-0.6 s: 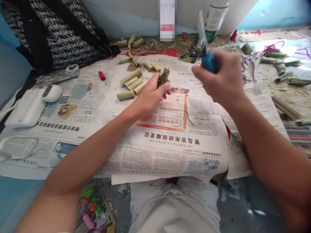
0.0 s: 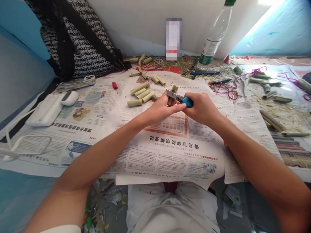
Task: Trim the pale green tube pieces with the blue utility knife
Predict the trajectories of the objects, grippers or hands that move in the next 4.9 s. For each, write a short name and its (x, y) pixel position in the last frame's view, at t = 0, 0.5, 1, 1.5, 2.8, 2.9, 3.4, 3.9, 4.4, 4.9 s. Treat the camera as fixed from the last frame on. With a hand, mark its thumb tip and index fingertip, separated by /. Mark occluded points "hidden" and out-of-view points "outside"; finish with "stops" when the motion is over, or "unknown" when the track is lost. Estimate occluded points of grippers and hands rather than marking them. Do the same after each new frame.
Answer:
blue utility knife: (187, 102) (186, 106) (188, 109) (187, 107) (188, 108) (188, 109) (188, 111) (186, 107) (188, 112) (186, 107)
green bamboo tube piece: (173, 95) (175, 95) (178, 97) (176, 95) (175, 97) (175, 98) (177, 100) (177, 97) (178, 101) (177, 97)
left hand: (184, 104)/(177, 102) (184, 100)/(175, 102) (189, 108)/(177, 105) (188, 103)/(177, 103) (189, 105)/(177, 105) (190, 106)/(178, 106) (189, 109)/(179, 109) (185, 103)/(177, 104) (189, 108)/(181, 108) (186, 102)/(178, 104)
right hand: (180, 105)/(189, 107) (171, 111)/(186, 112) (173, 120)/(182, 117) (175, 116)/(181, 116) (179, 118)/(184, 116) (179, 119)/(183, 117) (179, 122)/(183, 119) (176, 115)/(181, 114) (178, 126)/(185, 118) (178, 115)/(181, 114)

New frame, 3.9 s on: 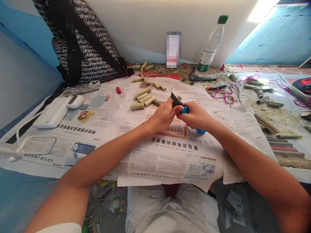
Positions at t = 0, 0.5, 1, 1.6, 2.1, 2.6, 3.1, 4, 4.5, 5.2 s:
blue utility knife: (185, 110) (188, 115) (185, 111) (186, 112) (184, 111) (188, 105) (192, 99) (189, 97) (184, 108) (187, 113)
green bamboo tube piece: (177, 102) (178, 105) (177, 101) (177, 102) (176, 101) (170, 98) (172, 99) (170, 96) (171, 98) (176, 99)
left hand: (185, 107)/(177, 108) (188, 111)/(181, 111) (185, 106)/(178, 108) (188, 108)/(177, 109) (185, 106)/(175, 107) (183, 101)/(170, 105) (179, 100)/(177, 102) (176, 96)/(173, 102) (183, 105)/(175, 104) (189, 108)/(180, 107)
right hand: (176, 118)/(180, 117) (178, 128)/(184, 120) (178, 118)/(180, 117) (178, 124)/(183, 119) (178, 117)/(180, 117) (179, 106)/(185, 109) (183, 99)/(188, 98) (177, 99)/(189, 101) (174, 114)/(181, 115) (176, 127)/(180, 122)

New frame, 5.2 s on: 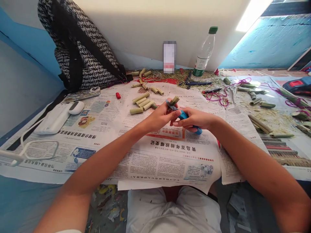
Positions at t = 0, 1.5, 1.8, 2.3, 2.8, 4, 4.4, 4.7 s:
green bamboo tube piece: (173, 103) (175, 107) (176, 108) (172, 103) stops
left hand: (185, 111)/(177, 110) (189, 116)/(181, 117) (189, 120)/(180, 116) (183, 111)/(176, 114) (183, 110)/(172, 113) (181, 110)/(171, 115) (182, 107)/(172, 112) (181, 105)/(173, 110)
right hand: (174, 129)/(178, 124) (175, 133)/(180, 128) (176, 136)/(181, 129) (173, 122)/(180, 120) (171, 123)/(179, 121) (176, 118)/(178, 119) (176, 118)/(179, 119) (174, 115)/(179, 118)

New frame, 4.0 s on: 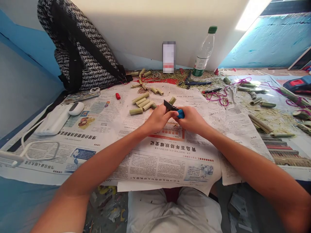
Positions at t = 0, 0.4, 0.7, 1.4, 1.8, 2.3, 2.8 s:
left hand: (181, 110)/(171, 115) (181, 108)/(171, 112) (181, 105)/(173, 110) (181, 106)/(168, 107) (186, 113)/(173, 110) (183, 110)/(169, 108) (183, 109)/(169, 108)
right hand: (175, 119)/(178, 119) (176, 118)/(178, 119) (174, 115)/(179, 118) (172, 114)/(177, 117) (173, 129)/(181, 124) (173, 119)/(176, 120) (173, 114)/(179, 118)

